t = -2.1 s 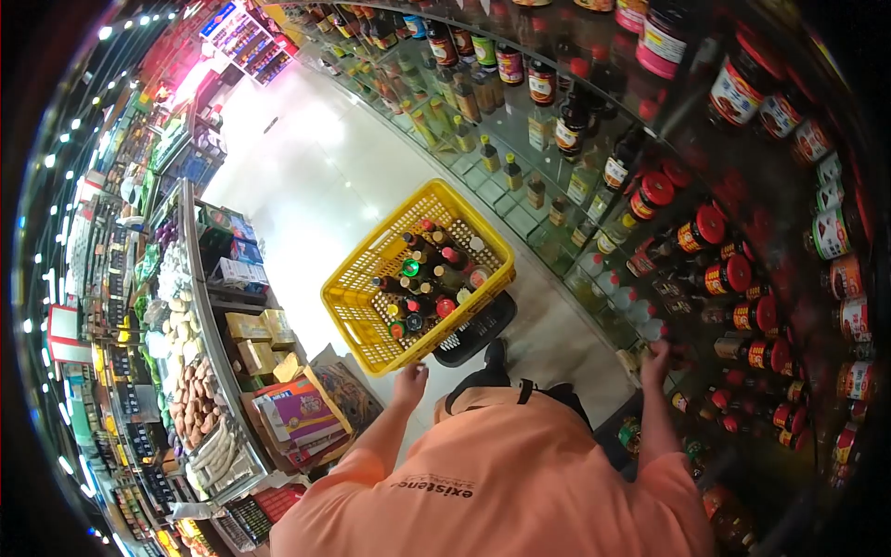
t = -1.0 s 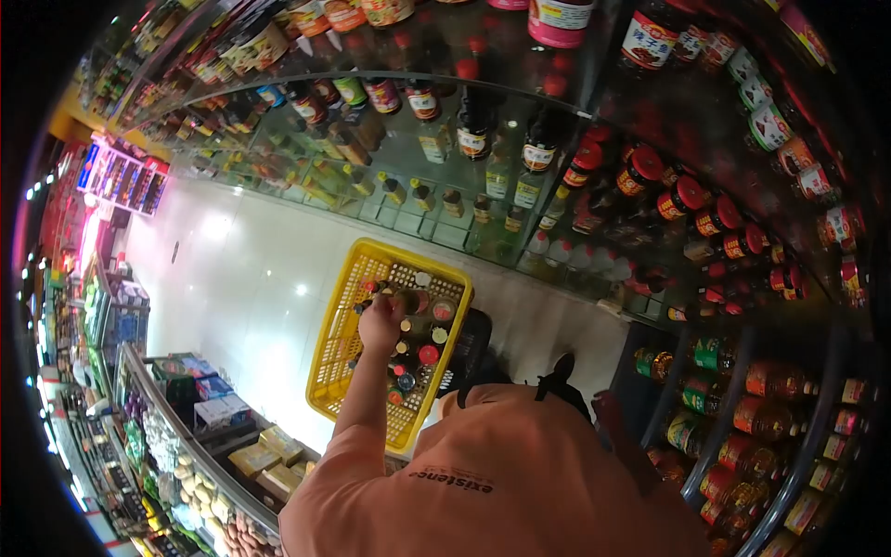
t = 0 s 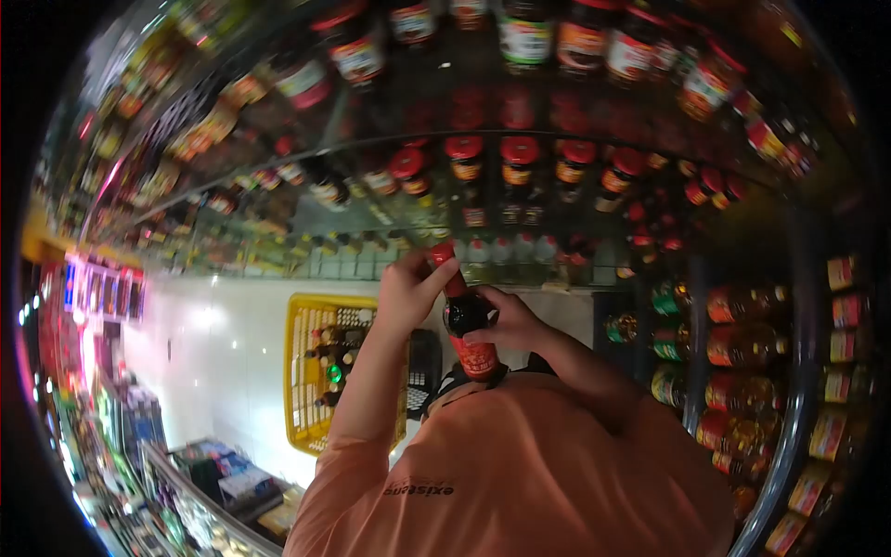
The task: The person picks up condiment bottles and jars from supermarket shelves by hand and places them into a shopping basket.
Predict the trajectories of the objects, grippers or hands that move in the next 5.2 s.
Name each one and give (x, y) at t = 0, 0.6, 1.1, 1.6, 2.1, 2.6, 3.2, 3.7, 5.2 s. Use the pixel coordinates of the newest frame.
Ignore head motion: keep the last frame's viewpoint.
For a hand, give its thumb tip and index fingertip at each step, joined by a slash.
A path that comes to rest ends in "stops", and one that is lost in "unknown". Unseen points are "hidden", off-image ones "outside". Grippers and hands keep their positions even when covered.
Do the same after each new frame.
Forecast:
dark soy sauce bottle with red label and red neck: (469, 323) (579, 291) (580, 322) (595, 334) (609, 296) (603, 273) (603, 257) (600, 252) hidden
left hand: (452, 265)/(438, 263) (562, 359)/(559, 323) (559, 370)/(548, 334) (565, 355)/(558, 321) (449, 380)/(442, 375) (429, 373)/(426, 373) (426, 367)/(423, 365) (428, 372)/(425, 370) (469, 394)/(461, 391)
right hand: (470, 339)/(465, 295) (590, 307)/(590, 275) (623, 298)/(615, 287) (634, 323)/(634, 322) (615, 299)/(622, 298) (610, 275)/(613, 278) (612, 261)/(615, 263) (608, 248)/(613, 247) (620, 340)/(618, 345)

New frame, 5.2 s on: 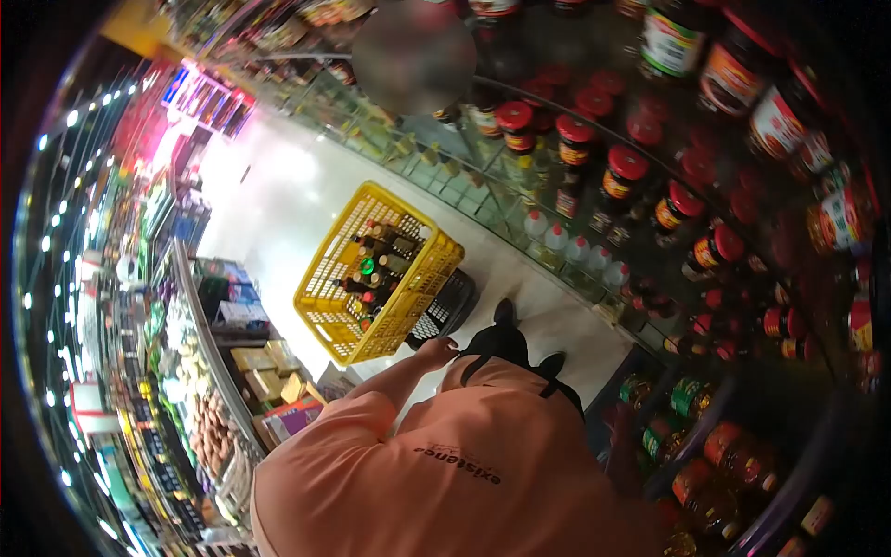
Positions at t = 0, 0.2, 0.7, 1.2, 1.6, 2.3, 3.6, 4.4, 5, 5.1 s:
dark bottle with yellow-green label and tan cap: hidden hidden (343, 287) (357, 272) (328, 262) (342, 224) (400, 251) (414, 242) stops
dark bottle with red cap and orange-white label: hidden hidden (383, 304) (383, 304) (383, 304) (383, 304) (383, 304) (382, 297) (328, 282) (316, 281)
left hand: (458, 354)/(454, 348) (445, 346)/(444, 342) (346, 284)/(339, 282) (358, 273)/(355, 271) (328, 260)/(323, 261) (327, 173)/(329, 186) (376, 302)/(385, 288) (373, 297)/(372, 289) (303, 266)/(307, 266) (291, 258)/(297, 260)
right hand: (619, 403)/(615, 406) (614, 404)/(610, 408) (565, 350)/(566, 350) (527, 374)/(531, 373) (503, 318)/(507, 319) (351, 253)/(366, 226) (381, 260)/(392, 250) (401, 245)/(417, 238) stops

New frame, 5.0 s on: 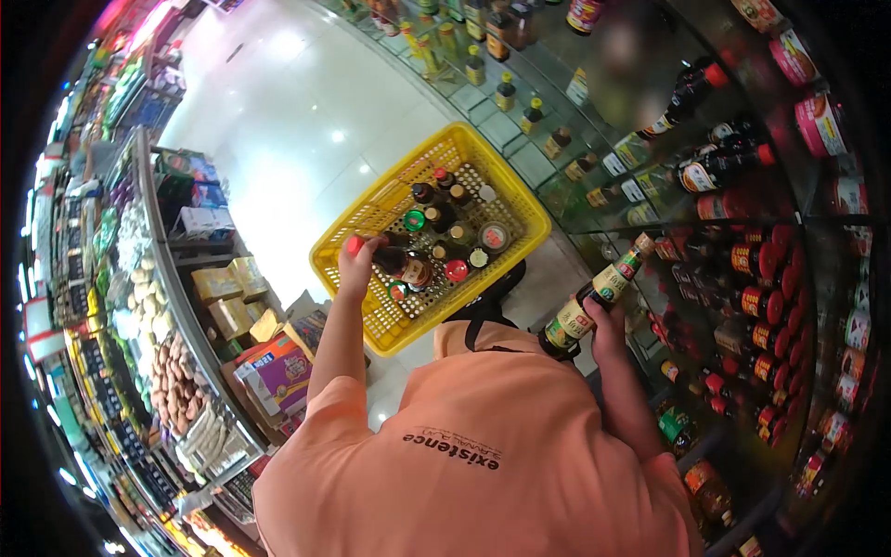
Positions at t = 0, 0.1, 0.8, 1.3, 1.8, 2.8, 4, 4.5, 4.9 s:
dark bottle with yellow-green label and tan cap: (593, 299) (590, 297) (613, 315) (644, 375) (629, 414) (666, 397) (477, 447) (363, 452) (300, 383)
dark bottle with red cap and orange-white label: (394, 260) (385, 265) (498, 247) (600, 89) (629, 43) (628, 47) hidden hidden hidden
left hand: (372, 242)/(376, 240) (363, 234)/(370, 238) (480, 181)/(483, 191) (626, 46)/(622, 47) (657, 11)/(650, 12) (540, 162)/(526, 167) (385, 474)/(388, 472) (368, 479)/(369, 476) (318, 451)/(322, 451)
right hand: (587, 301)/(591, 286) (584, 300)/(588, 284) (599, 326)/(608, 306) (624, 380)/(643, 365) (603, 413)/(619, 409) (644, 403)/(658, 395) (483, 465)/(490, 439) (363, 466)/(365, 445) (291, 388)/(300, 375)

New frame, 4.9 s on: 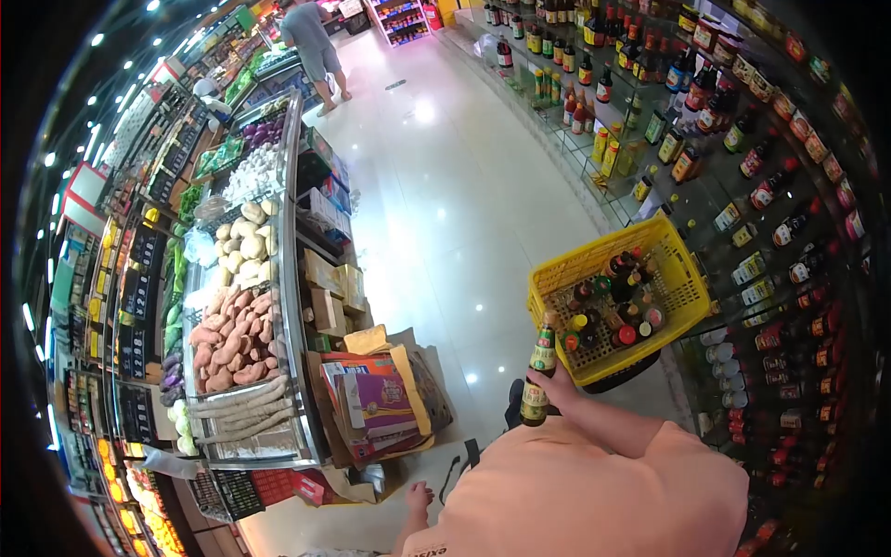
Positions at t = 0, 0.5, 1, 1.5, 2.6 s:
dark bottle with yellow-green label and tan cap: (539, 372) (508, 277) (440, 191) (495, 146) (591, 73)
left hand: (425, 481)/(427, 482) (407, 417)/(408, 423) (350, 307)/(353, 312) (395, 203)/(396, 208) (592, 76)/(596, 74)
right hand: (530, 374)/(537, 365) (510, 262)/(509, 268) (438, 184)/(445, 188) (486, 143)/(499, 146) (589, 116)/(602, 124)

